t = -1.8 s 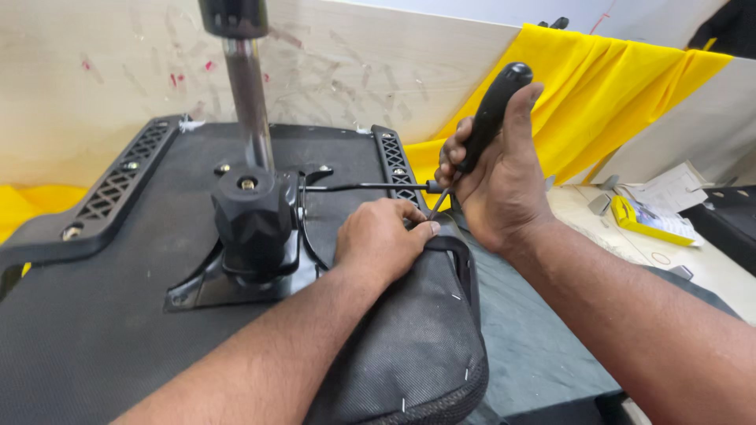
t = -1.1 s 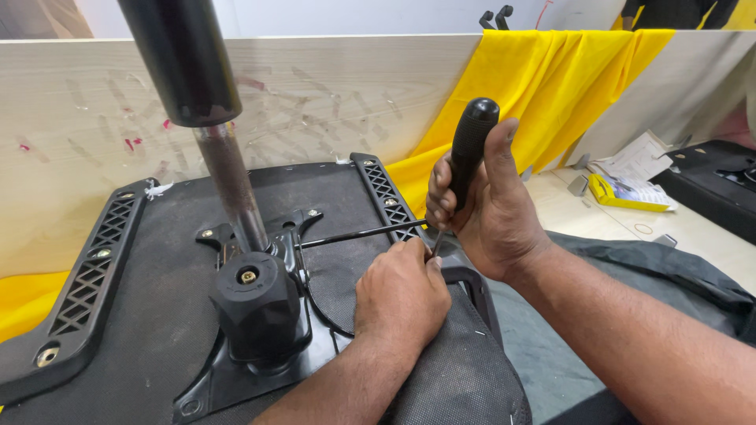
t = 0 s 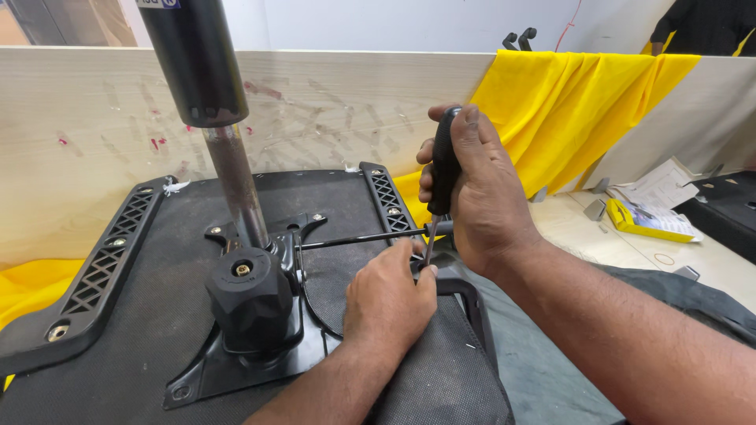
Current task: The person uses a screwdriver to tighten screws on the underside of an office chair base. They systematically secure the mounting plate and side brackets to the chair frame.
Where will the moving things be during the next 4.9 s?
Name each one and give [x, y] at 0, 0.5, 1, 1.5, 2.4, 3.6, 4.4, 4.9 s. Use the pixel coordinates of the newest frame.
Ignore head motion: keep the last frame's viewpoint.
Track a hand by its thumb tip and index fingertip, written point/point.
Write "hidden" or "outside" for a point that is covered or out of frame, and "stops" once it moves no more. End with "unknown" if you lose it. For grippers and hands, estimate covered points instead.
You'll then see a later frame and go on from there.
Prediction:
left hand: [431, 270]/[418, 255] [436, 268]/[423, 270] [434, 266]/[422, 267] [432, 265]/[416, 264] [438, 269]/[428, 267] [428, 271]/[430, 261] [428, 274]/[426, 266] [426, 269]/[422, 260]
right hand: [470, 107]/[432, 115] [470, 109]/[424, 127] [475, 84]/[434, 127] [457, 94]/[419, 122] [465, 91]/[440, 120] [461, 88]/[433, 130] [459, 92]/[438, 138] [443, 83]/[427, 112]

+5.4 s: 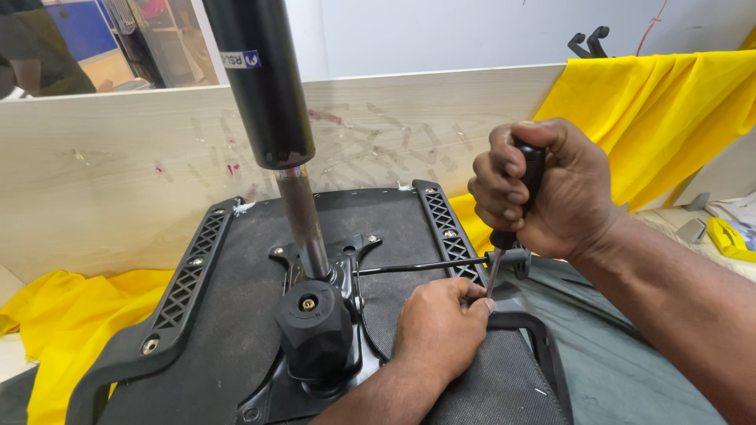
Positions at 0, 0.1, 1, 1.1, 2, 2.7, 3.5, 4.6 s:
black-handled screwdriver: [516, 207] [515, 206] [522, 202] [516, 197] [517, 203] [502, 203] [498, 190] [502, 194]
left hand: [490, 303]/[483, 296] [490, 303]/[483, 296] [495, 296]/[482, 295] [496, 291]/[485, 291] [478, 293]/[481, 284] [477, 291]/[482, 286] [487, 287]/[484, 288] [487, 287]/[483, 292]
right hand: [525, 122]/[528, 171] [523, 127]/[528, 177] [552, 113]/[528, 140] [531, 110]/[517, 142] [505, 120]/[521, 131] [503, 110]/[507, 149] [522, 104]/[495, 134] [524, 84]/[512, 143]

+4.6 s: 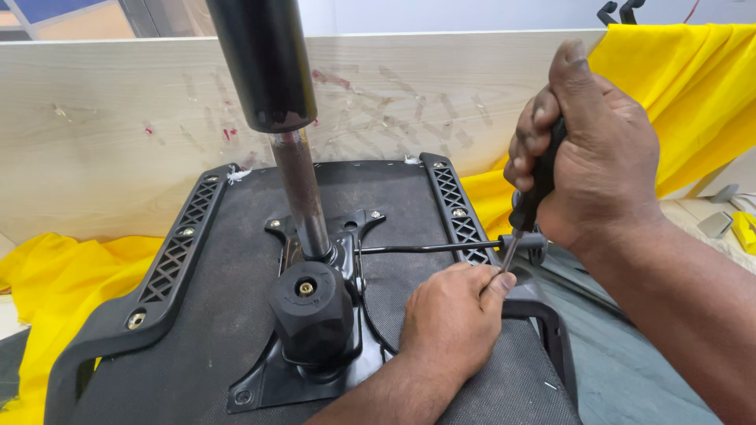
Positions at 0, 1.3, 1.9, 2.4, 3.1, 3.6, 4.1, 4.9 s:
black-handled screwdriver: [537, 179] [552, 179] [548, 179] [593, 178] [535, 196] [539, 243] [157, 201] [151, 190]
small metal screw: [187, 231] [187, 231] [187, 231] [187, 231] [187, 231] [187, 231] [187, 231] [191, 256]
left hand: [506, 280]/[500, 284] [496, 302]/[499, 272] [497, 303]/[493, 275] [500, 299]/[494, 270] [504, 288]/[491, 289] [493, 360]/[481, 304] [156, 359]/[172, 291] [178, 272]/[168, 256]
right hand: [581, 44]/[555, 119] [612, 63]/[556, 107] [595, 64]/[545, 137] [734, 101]/[622, 131] [562, 131]/[522, 136] [579, 162]/[532, 158] [111, 119]/[159, 121] [122, 157]/[151, 140]

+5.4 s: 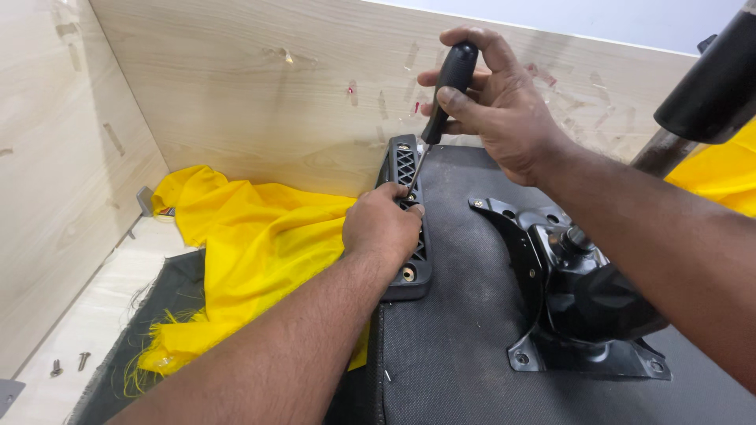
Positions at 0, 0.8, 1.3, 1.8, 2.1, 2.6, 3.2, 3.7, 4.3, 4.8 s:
black-handled screwdriver: [438, 118] [438, 108] [439, 112] [433, 106] [431, 111] [430, 107] [439, 106] [433, 107] stops
left hand: [420, 211]/[402, 194] [413, 189]/[408, 189] [412, 188]/[408, 186] [410, 180]/[406, 180] [408, 180]/[405, 180] [409, 181]/[403, 181] [412, 181]/[405, 183] [412, 182]/[404, 187] [415, 185]/[402, 187] [414, 189]/[401, 189]
right hand: [443, 97]/[446, 41] [442, 64]/[431, 38] [443, 71]/[450, 48] [442, 71]/[435, 47] [425, 81]/[438, 51] [436, 77]/[434, 45] [437, 72]/[447, 44] [430, 73]/[433, 42] [436, 73]/[432, 38] [436, 65]/[428, 33]

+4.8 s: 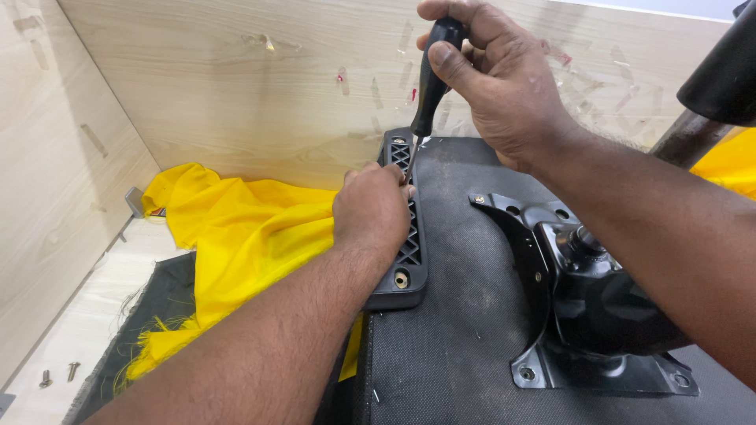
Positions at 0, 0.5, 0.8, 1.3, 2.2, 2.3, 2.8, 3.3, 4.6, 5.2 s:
left hand: [414, 190]/[400, 189] [416, 187]/[401, 186] [414, 181]/[401, 182] [413, 181]/[399, 182] [413, 172]/[400, 175] [413, 171]/[403, 174] [414, 171]/[401, 176] [414, 170]/[401, 175] [413, 174]/[399, 174] [408, 167]/[406, 164]
right hand: [433, 52]/[424, 15] [429, 46]/[434, 20] [438, 42]/[435, 16] [420, 55]/[425, 14] [431, 45]/[428, 17] [433, 44]/[426, 23] [431, 47]/[430, 22] [434, 57]/[442, 27] [422, 55]/[427, 31] [434, 51]/[444, 26]

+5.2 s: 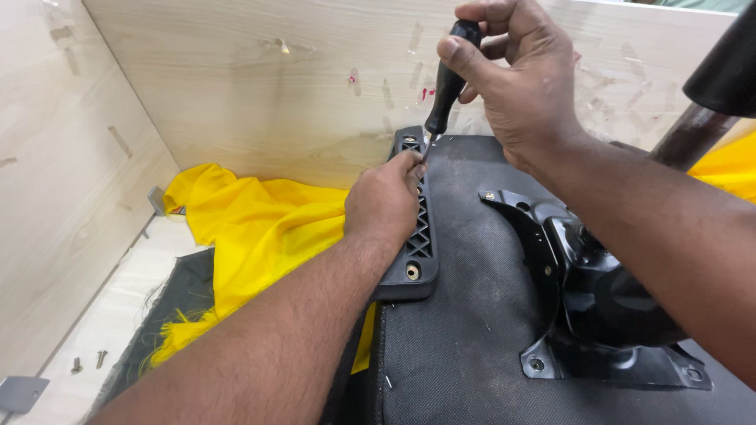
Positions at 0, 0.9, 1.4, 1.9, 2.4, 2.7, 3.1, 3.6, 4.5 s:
left hand: [420, 166]/[417, 163] [410, 170]/[409, 168] [418, 172]/[411, 170] [417, 169]/[412, 169] [419, 169]/[411, 168] [420, 173]/[408, 174] [417, 170]/[414, 167] [419, 172]/[409, 170] [418, 181]/[405, 179]
right hand: [448, 51]/[459, 27] [444, 48]/[452, 20] [453, 54]/[449, 32] [465, 46]/[458, 45] [442, 39]/[443, 31] [448, 53]/[449, 35] [467, 41]/[455, 34] [468, 47]/[452, 24] [452, 36]/[448, 28]

